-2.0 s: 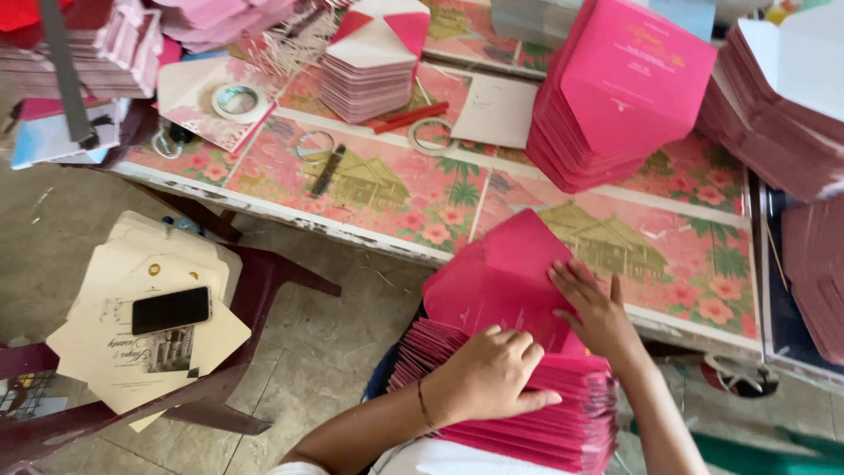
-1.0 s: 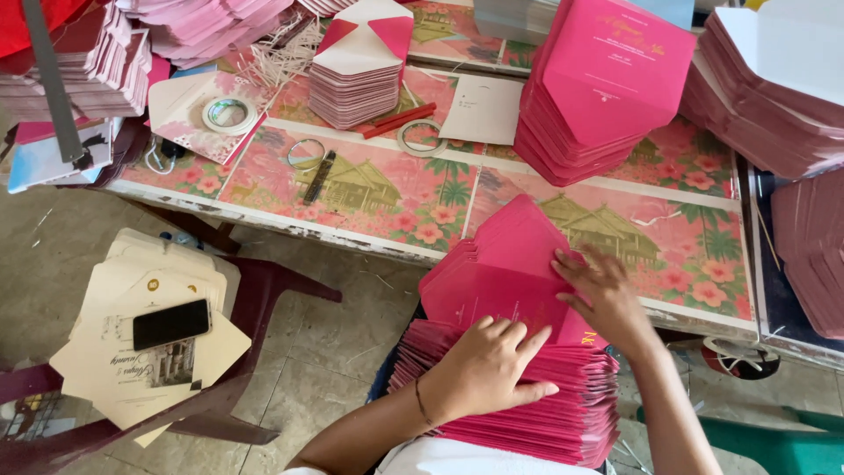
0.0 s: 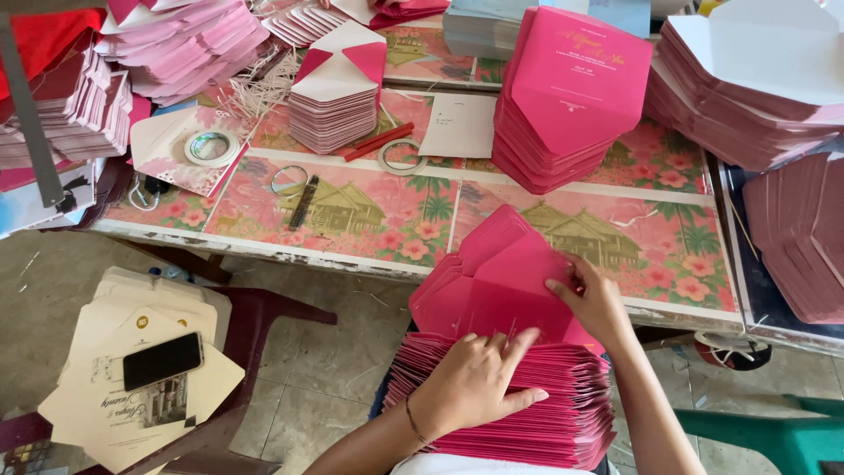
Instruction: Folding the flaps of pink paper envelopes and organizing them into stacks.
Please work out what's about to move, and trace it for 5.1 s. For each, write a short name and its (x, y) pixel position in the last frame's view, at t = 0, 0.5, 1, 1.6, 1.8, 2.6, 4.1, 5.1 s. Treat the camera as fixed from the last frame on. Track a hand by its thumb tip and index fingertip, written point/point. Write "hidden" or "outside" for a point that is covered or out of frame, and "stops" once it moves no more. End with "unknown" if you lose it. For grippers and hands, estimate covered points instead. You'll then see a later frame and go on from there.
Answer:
left hand: (547, 395)/(534, 328) (548, 395)/(522, 341) (549, 396)/(521, 342) (548, 393)/(518, 352) (550, 391)/(521, 338) (549, 386)/(521, 331) (551, 393)/(518, 348) (549, 392)/(522, 348)
right hand: (548, 282)/(558, 253) (535, 309)/(528, 260) (554, 285)/(555, 278) (539, 292)/(564, 305) (528, 307)/(571, 315) (544, 284)/(553, 297) (544, 302)/(544, 314) (534, 325)/(551, 338)

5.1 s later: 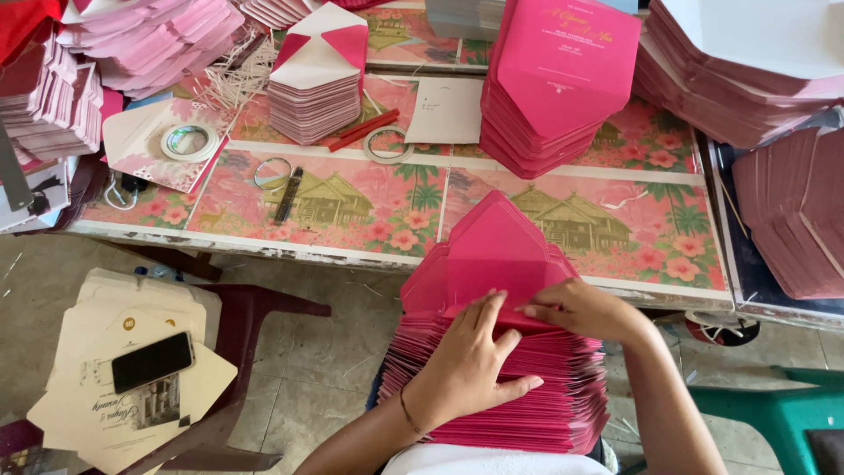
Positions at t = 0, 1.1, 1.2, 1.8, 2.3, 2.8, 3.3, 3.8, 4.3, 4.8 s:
left hand: (540, 381)/(513, 337) (541, 381)/(507, 339) (543, 382)/(510, 335) (538, 381)/(511, 322) (544, 385)/(498, 340) (546, 382)/(510, 317) (543, 383)/(508, 333) (545, 382)/(502, 341) (540, 388)/(530, 303) (539, 382)/(550, 316)
right hand: (525, 313)/(542, 325) (544, 318)/(536, 309) (553, 313)/(533, 320) (535, 324)/(523, 323) (538, 285)/(525, 263) (532, 284)/(522, 252) (534, 270)/(536, 270) (530, 271)/(540, 282) (527, 293)/(514, 244) (535, 276)/(520, 259)

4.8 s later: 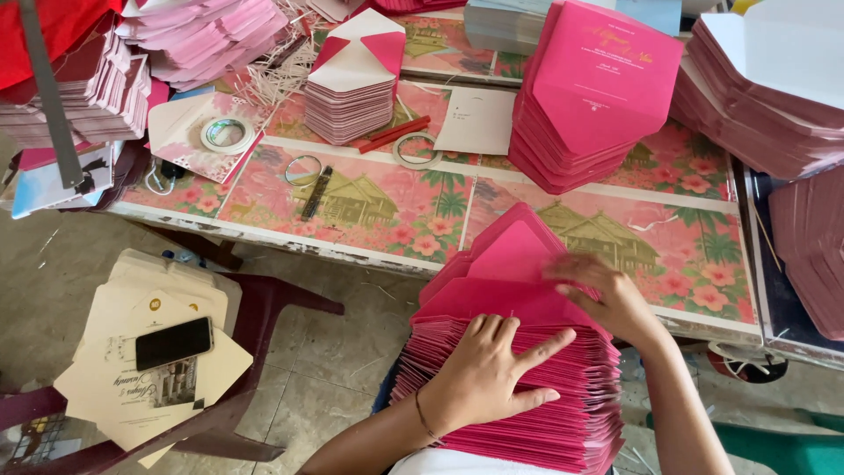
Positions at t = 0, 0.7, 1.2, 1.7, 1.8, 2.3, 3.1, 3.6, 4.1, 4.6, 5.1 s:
stack of bright pink envelopes: (510, 369) (513, 371) (511, 367) (510, 368) (510, 370) (512, 369) (510, 365) (510, 370) (517, 368) (535, 349) (537, 366)
left hand: (557, 397)/(574, 332) (561, 401)/(529, 338) (562, 396)/(524, 334) (557, 395)/(563, 320) (562, 401)/(528, 332) (562, 398)/(548, 327) (562, 397)/(529, 327) (558, 397)/(528, 323) (565, 392)/(539, 341) (533, 399)/(526, 330) (552, 396)/(540, 325)
right hand: (559, 291)/(544, 273) (564, 291)/(558, 281) (560, 278)/(563, 247) (552, 293)/(545, 269) (549, 294)/(541, 250) (563, 284)/(547, 268) (556, 292)/(554, 304) (583, 264)/(582, 267) (550, 320)/(546, 326) (545, 294)/(545, 253) (558, 309)/(549, 296)

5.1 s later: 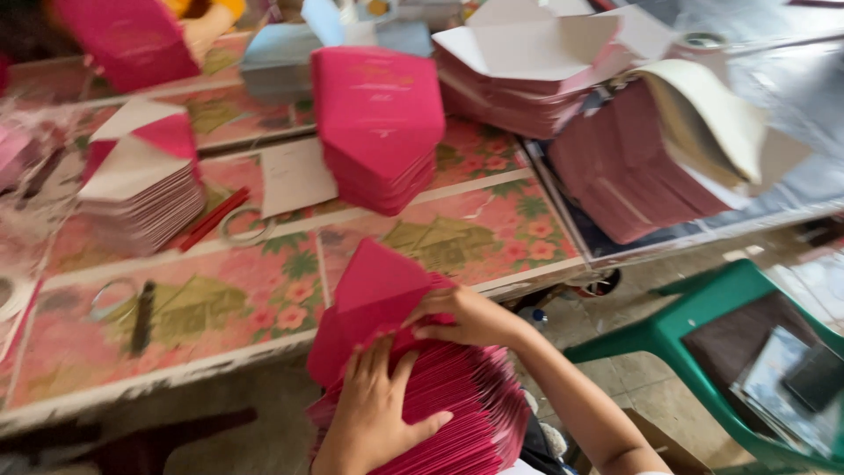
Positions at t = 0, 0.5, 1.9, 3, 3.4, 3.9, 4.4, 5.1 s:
stack of bright pink envelopes: (422, 396) (413, 403) (399, 406) (403, 404) (405, 404) (403, 404) (411, 417) (403, 439)
left hand: (449, 414)/(414, 352) (447, 415)/(406, 347) (442, 420)/(412, 361) (444, 418)/(402, 337) (445, 416)/(400, 358) (445, 421)/(397, 356) (441, 421)/(408, 351) outside/(415, 382)
right hand: (415, 336)/(404, 326) (410, 304)/(398, 276) (414, 339)/(402, 336) (398, 309)/(382, 276) (413, 331)/(396, 295) (393, 287)/(379, 262) (410, 343)/(414, 338) (419, 416)/(410, 362)

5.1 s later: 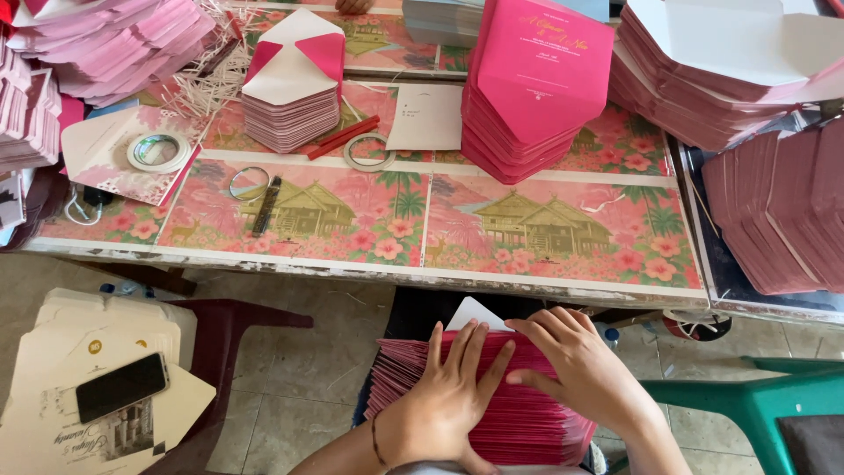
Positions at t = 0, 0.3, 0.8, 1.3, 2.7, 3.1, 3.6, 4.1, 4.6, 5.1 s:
stack of bright pink envelopes: (481, 393) (481, 387) (481, 380) (481, 362) (480, 345) (467, 361) (496, 341) (444, 247) (436, 181) (396, 195)
left hand: outside/(510, 347) outside/(510, 339) outside/(520, 357) (507, 423)/(505, 310) (489, 387)/(493, 281) (487, 366)/(494, 314) (499, 377)/(462, 332) (411, 295)/(378, 258) (429, 266)/(399, 230) (358, 243)/(249, 138)
right hand: (506, 379)/(509, 327) (504, 422)/(513, 321) outside/(521, 342) (524, 447)/(517, 320) (506, 387)/(530, 291) (512, 406)/(526, 332) (518, 362)/(515, 313) (535, 321)/(518, 243) (490, 230)/(517, 171) (399, 211)/(393, 149)

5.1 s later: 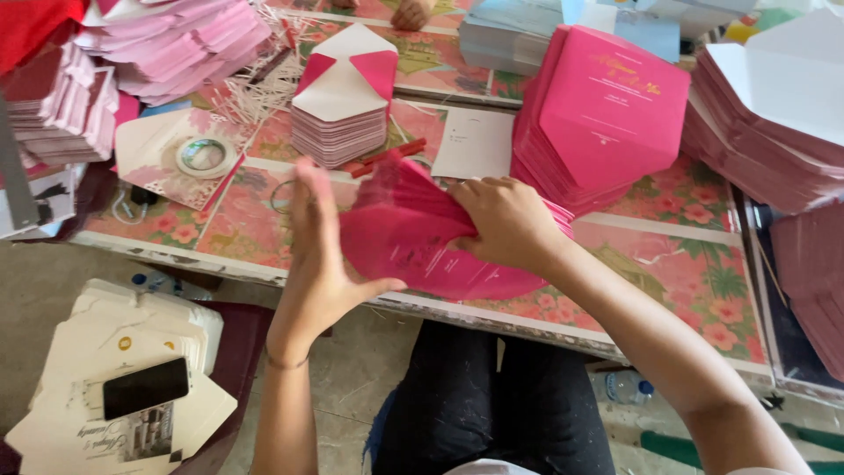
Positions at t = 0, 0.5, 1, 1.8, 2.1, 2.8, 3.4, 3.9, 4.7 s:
stack of bright pink envelopes: (446, 231) (454, 222) (446, 230) (461, 205) (468, 221) (486, 236) (482, 244) (480, 239) (484, 234)
left hand: (408, 285)/(313, 175) (403, 239)/(387, 157) (405, 262)/(359, 170) (423, 214)/(391, 137) (428, 228)/(396, 164) (434, 250)/(401, 157) (448, 234)/(415, 166) (456, 248)/(479, 150) (465, 228)/(461, 185)
right hand: (447, 249)/(447, 184) (482, 257)/(486, 159) (495, 250)/(507, 210) (509, 224)/(543, 168) (526, 238)/(556, 200) (466, 142)/(524, 30) (475, 241)/(482, 185) (469, 244)/(483, 171) (522, 240)/(539, 194)

